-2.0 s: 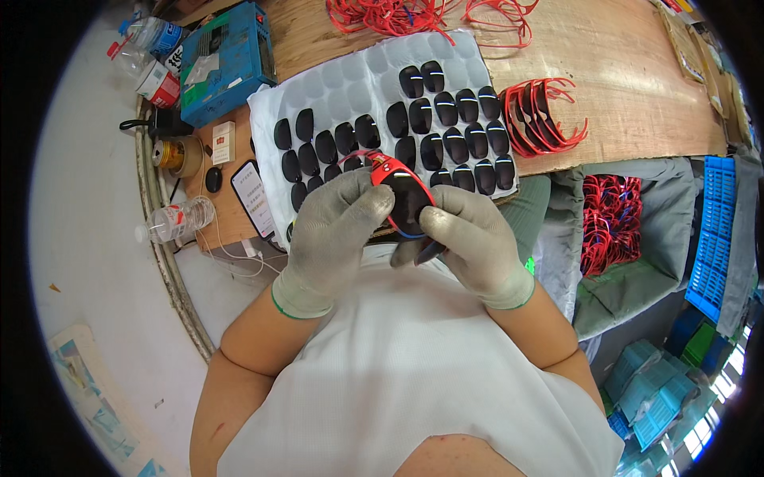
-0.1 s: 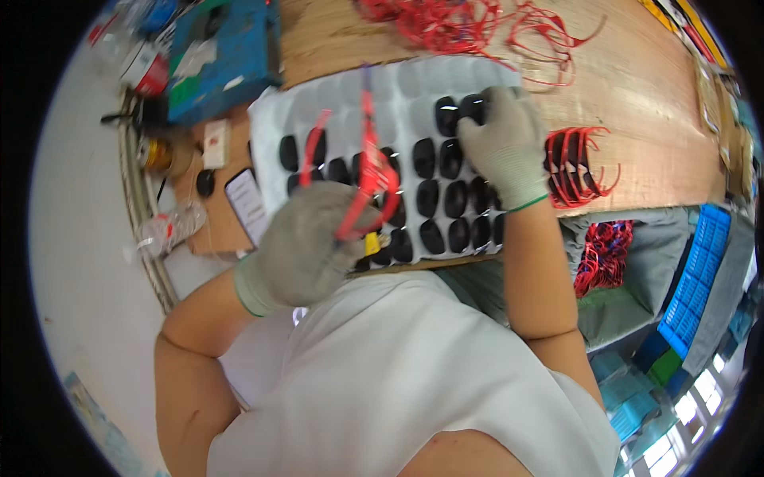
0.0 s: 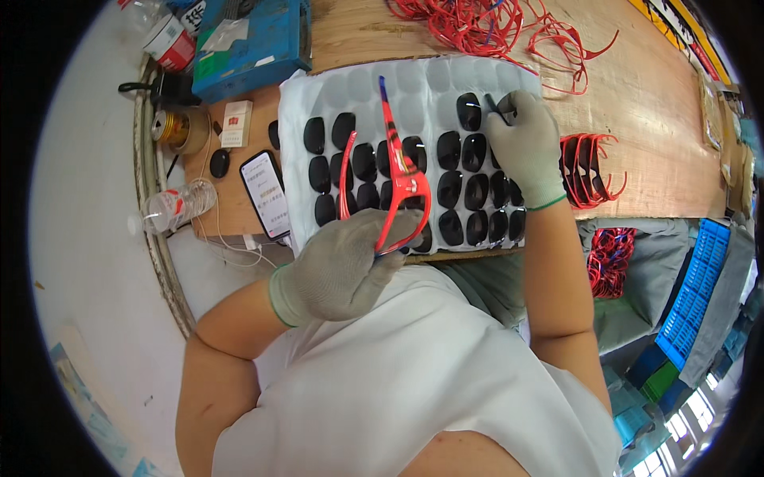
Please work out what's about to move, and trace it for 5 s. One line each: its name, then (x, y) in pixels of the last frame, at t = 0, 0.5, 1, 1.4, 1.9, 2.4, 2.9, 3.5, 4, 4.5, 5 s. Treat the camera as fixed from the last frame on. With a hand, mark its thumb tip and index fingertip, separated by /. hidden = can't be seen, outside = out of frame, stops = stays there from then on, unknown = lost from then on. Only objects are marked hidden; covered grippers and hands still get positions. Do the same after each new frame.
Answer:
red and blue sunglasses frame: (400, 209) (428, 258) (453, 332) (432, 322) (424, 334) (413, 322) (421, 314) (472, 246) (526, 245) (469, 266) (447, 313)
dark sunglass lens: (497, 110) (428, 284) (445, 368) (428, 351) (416, 368) (406, 350) (418, 335) (489, 296) (499, 286) hidden hidden
dark sunglass lens: (344, 130) (344, 130) (344, 130) (344, 130) (344, 130) (344, 130) (344, 130) (333, 120) (330, 116) (446, 268) (448, 326)
left hand: (397, 254)/(407, 217) (414, 295)/(412, 266) (420, 355)/(446, 340) (408, 346)/(418, 331) (397, 357)/(402, 350) (395, 360)/(414, 318) (396, 339)/(416, 318) (344, 122)/(327, 108) (338, 120)/(324, 110) (448, 281)/(443, 262) (445, 338)/(452, 320)
right hand: (497, 120)/(504, 109) (442, 290)/(455, 258) (485, 350)/(458, 335) (456, 315)/(431, 320) (445, 355)/(424, 343) (411, 344)/(408, 341) (424, 332)/(455, 283) (489, 308)/(484, 295) (489, 293)/(514, 243) (443, 296)/(453, 261) (395, 437)/(378, 425)

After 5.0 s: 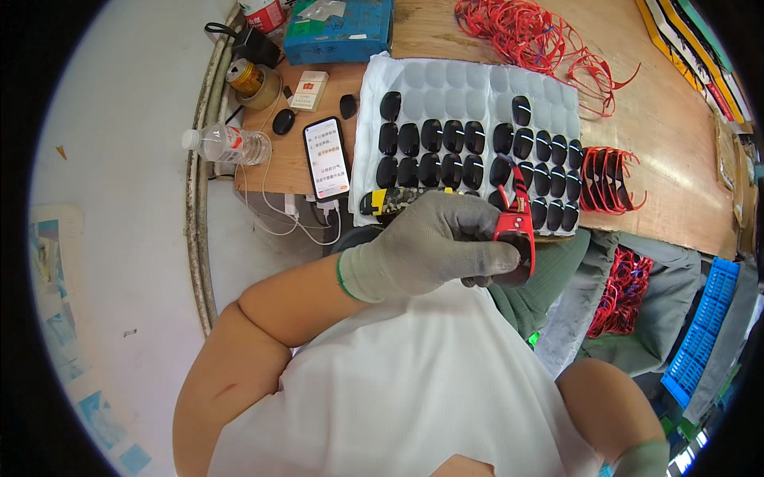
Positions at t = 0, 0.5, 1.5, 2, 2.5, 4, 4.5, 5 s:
red and blue sunglasses frame: (516, 238) (500, 242) (506, 248) (493, 243) (490, 239) (482, 198) (475, 230) (620, 159)
dark sunglass lens: hidden hidden hidden hidden hidden (481, 231) (482, 265) hidden
dark sunglass lens: (513, 256) (509, 255) (516, 255) (499, 253) (499, 239) (484, 165) (482, 192) hidden
left hand: (515, 258)/(515, 254) (502, 255)/(502, 256) (501, 234)/(495, 245) (486, 239)/(483, 240) (475, 258)/(480, 256) (468, 219)/(475, 211) (472, 204)/(477, 185) (514, 138)/(501, 122)
right hand: (447, 381)/(445, 343) (467, 393)/(480, 350) (511, 283)/(514, 290) (486, 276)/(494, 275) (496, 273)/(491, 275) (495, 253)/(479, 245) (505, 290)/(492, 263) (608, 192)/(615, 171)

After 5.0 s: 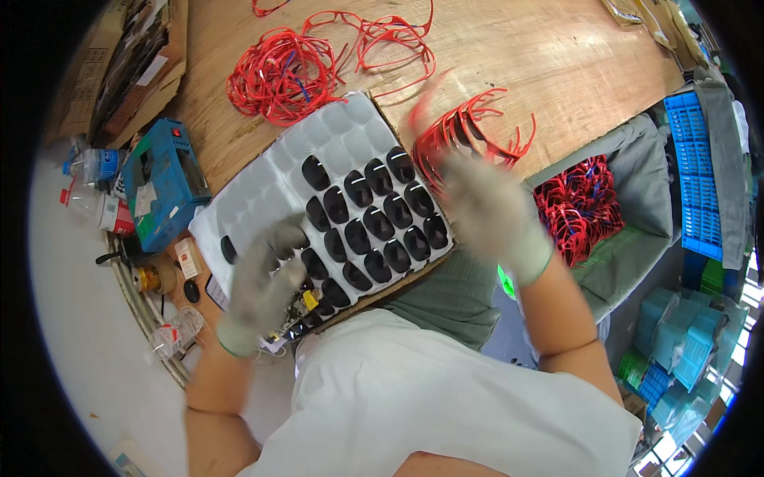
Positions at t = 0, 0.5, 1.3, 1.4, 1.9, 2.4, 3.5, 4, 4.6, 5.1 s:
red and blue sunglasses frame: (444, 143) (487, 126) hidden hidden hidden hidden (494, 133) stops
red and blue sunglasses frame: hidden hidden hidden hidden hidden hidden (258, 329) (298, 364) (306, 379) (323, 392)
bunch of red sunglasses frames: (283, 76) (298, 81) (296, 101) (300, 100) (303, 99) (282, 98) (276, 94) stops
dark sunglass lens: (315, 172) (315, 172) (315, 172) (315, 172) (315, 172) (315, 172) (364, 276) (299, 378) (308, 388) (322, 398)
left hand: (290, 252)/(291, 219) (278, 27)/(279, 25) (259, 83)/(263, 93) (263, 80)/(266, 93) (266, 78)/(269, 100) (238, 147)/(235, 156) (259, 358)/(263, 341) (296, 382)/(301, 369) (314, 397)/(318, 386) (322, 402)/(317, 399)
right hand: (452, 193)/(444, 165) (495, 117)/(501, 102) (256, 31)/(277, 11) (258, 25)/(272, 12) (276, 14)/(292, 6) (374, 96)/(374, 71) (376, 283)/(363, 266) (320, 376)/(305, 357) (315, 377)/(316, 380) (322, 389)/(325, 383)

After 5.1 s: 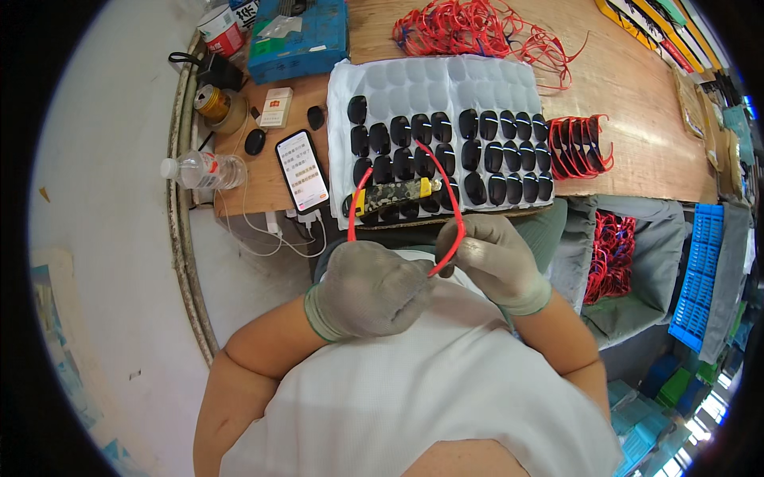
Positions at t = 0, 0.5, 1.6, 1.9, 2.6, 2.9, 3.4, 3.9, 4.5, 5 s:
red and blue sunglasses frame: (437, 266) (403, 280) (462, 232) (478, 284) (531, 240) (503, 223) (465, 235) (475, 240) (496, 226) (510, 222)
dark sunglass lens: (446, 265) (409, 278) (474, 233) (487, 281) (522, 262) (506, 254) hidden hidden hidden hidden
dark sunglass lens: (357, 110) (357, 110) (357, 110) (357, 110) (346, 88) (430, 187) (461, 242) (471, 252) (496, 225) (518, 226)
left hand: (416, 284)/(418, 276) (379, 290)/(380, 282) (445, 262)/(464, 229) (469, 276)/(467, 260) (353, 100)/(330, 89) (436, 194)/(439, 163) (445, 219)/(459, 215) (465, 225)/(462, 234) (483, 242)/(482, 246) (511, 242)/(517, 216)
right hand: (459, 249)/(440, 258) (413, 267)/(408, 274) (469, 251)/(498, 165) (490, 294)/(499, 278) (510, 271)/(526, 226) (491, 255)/(497, 212) (473, 259)/(457, 260) (481, 266)/(478, 255) (495, 252)/(490, 247) (512, 252)/(512, 237)

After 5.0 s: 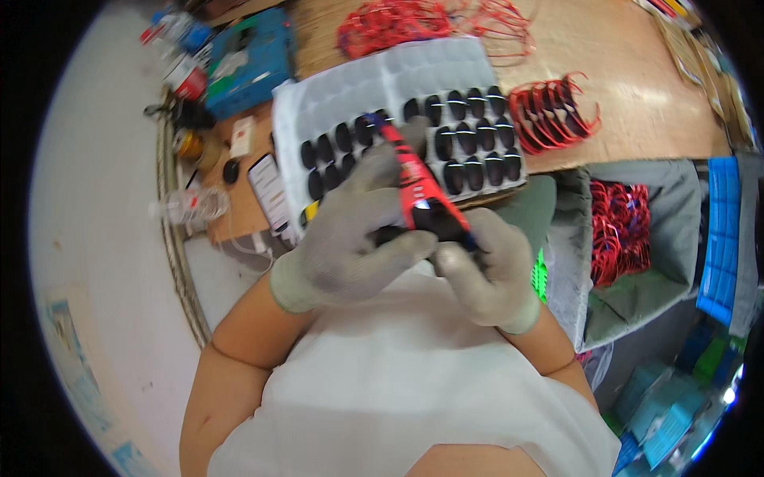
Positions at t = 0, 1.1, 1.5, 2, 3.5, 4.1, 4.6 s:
red and blue sunglasses frame: (437, 217) (559, 116) stops
red and blue sunglasses frame: hidden hidden (285, 26) (347, 188) (382, 261) (365, 254) (365, 254)
dark sunglass lens: (495, 100) (495, 100) (495, 100) (497, 100) (391, 265) (375, 262) (368, 258)
left hand: (427, 241)/(434, 209) (342, 32)/(339, 30) (279, 10)/(289, 10) (339, 220)/(350, 200) (364, 286)/(386, 277) (350, 282)/(357, 271) (352, 288)/(351, 254)
right hand: (439, 251)/(441, 233) (564, 104)/(561, 110) (564, 97)/(568, 94) (496, 105)/(506, 105) (417, 251)/(392, 255) (385, 272)/(374, 265) (371, 275)/(369, 282)

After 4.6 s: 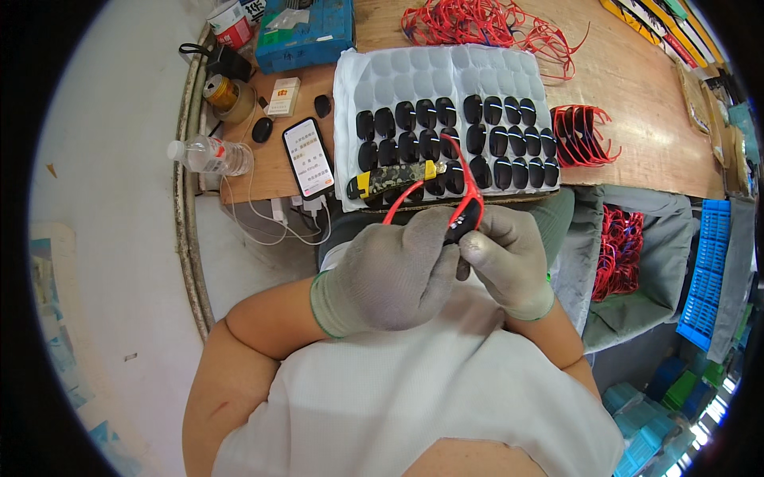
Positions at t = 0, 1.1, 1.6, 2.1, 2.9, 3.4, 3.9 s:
red and blue sunglasses frame: (456, 219) (522, 225) (513, 231) (512, 211) (503, 223) (500, 215) (494, 207)
dark sunglass lens: (464, 222) (537, 256) hidden hidden hidden hidden hidden
dark sunglass lens: (446, 111) (446, 110) (471, 147) (511, 212) (503, 231) (499, 222) (493, 206)
left hand: (435, 253)/(444, 217) (446, 116)/(427, 94) (461, 153)/(453, 137) (487, 190)/(486, 195) (487, 208)/(482, 221) (483, 220)/(490, 219) (483, 208)/(470, 229)
right hand: (461, 240)/(452, 249) (549, 270)/(550, 272) (511, 266)/(511, 228) (509, 251)/(501, 244) (503, 256)/(506, 240) (497, 247)/(496, 239) (490, 234)/(496, 239)

